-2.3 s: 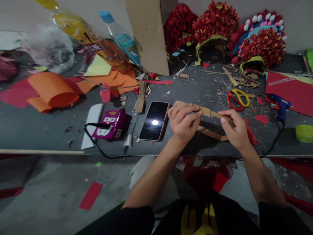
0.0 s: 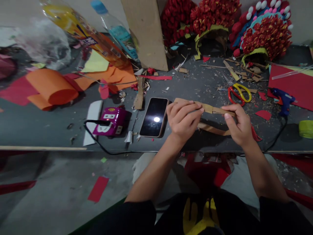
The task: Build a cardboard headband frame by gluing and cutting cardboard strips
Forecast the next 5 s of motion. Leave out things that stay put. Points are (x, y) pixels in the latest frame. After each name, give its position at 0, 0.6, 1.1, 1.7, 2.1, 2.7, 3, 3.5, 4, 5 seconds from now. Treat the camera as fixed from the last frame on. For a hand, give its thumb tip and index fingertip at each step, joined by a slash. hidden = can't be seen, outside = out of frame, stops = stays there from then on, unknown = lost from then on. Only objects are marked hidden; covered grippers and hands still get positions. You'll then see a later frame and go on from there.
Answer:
brown cardboard headband loop: (209, 109) (212, 110) (212, 117) stops
left hand: (200, 109)/(203, 112) (201, 110)/(205, 113) (203, 116)/(207, 117) stops
right hand: (224, 115)/(220, 110) (229, 115)/(222, 113) (219, 118)/(217, 121) (218, 118)/(216, 118) stops

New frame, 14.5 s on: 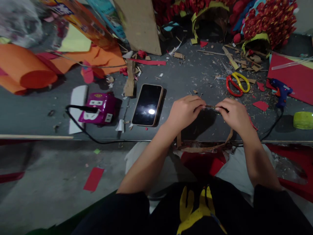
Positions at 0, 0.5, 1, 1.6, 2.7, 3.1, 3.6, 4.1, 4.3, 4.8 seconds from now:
brown cardboard headband loop: (210, 106) (210, 107) (210, 106) (210, 107) (214, 102) (225, 88) (219, 103) (221, 106) stops
left hand: (201, 105)/(204, 107) (202, 105)/(204, 107) (202, 105)/(204, 106) (201, 106)/(203, 107) (209, 103)/(206, 105) (210, 93)/(212, 103) (202, 106)/(210, 118) (205, 109)/(212, 123) (204, 109)/(209, 122) (204, 109)/(209, 123)
right hand: (217, 108)/(214, 111) (218, 108)/(214, 110) (217, 107)/(214, 110) (217, 107)/(214, 109) (221, 102)/(219, 104) (239, 96)/(244, 95) (233, 109)/(225, 103) (236, 111)/(221, 105) (234, 111)/(224, 107) (234, 112)/(232, 111)

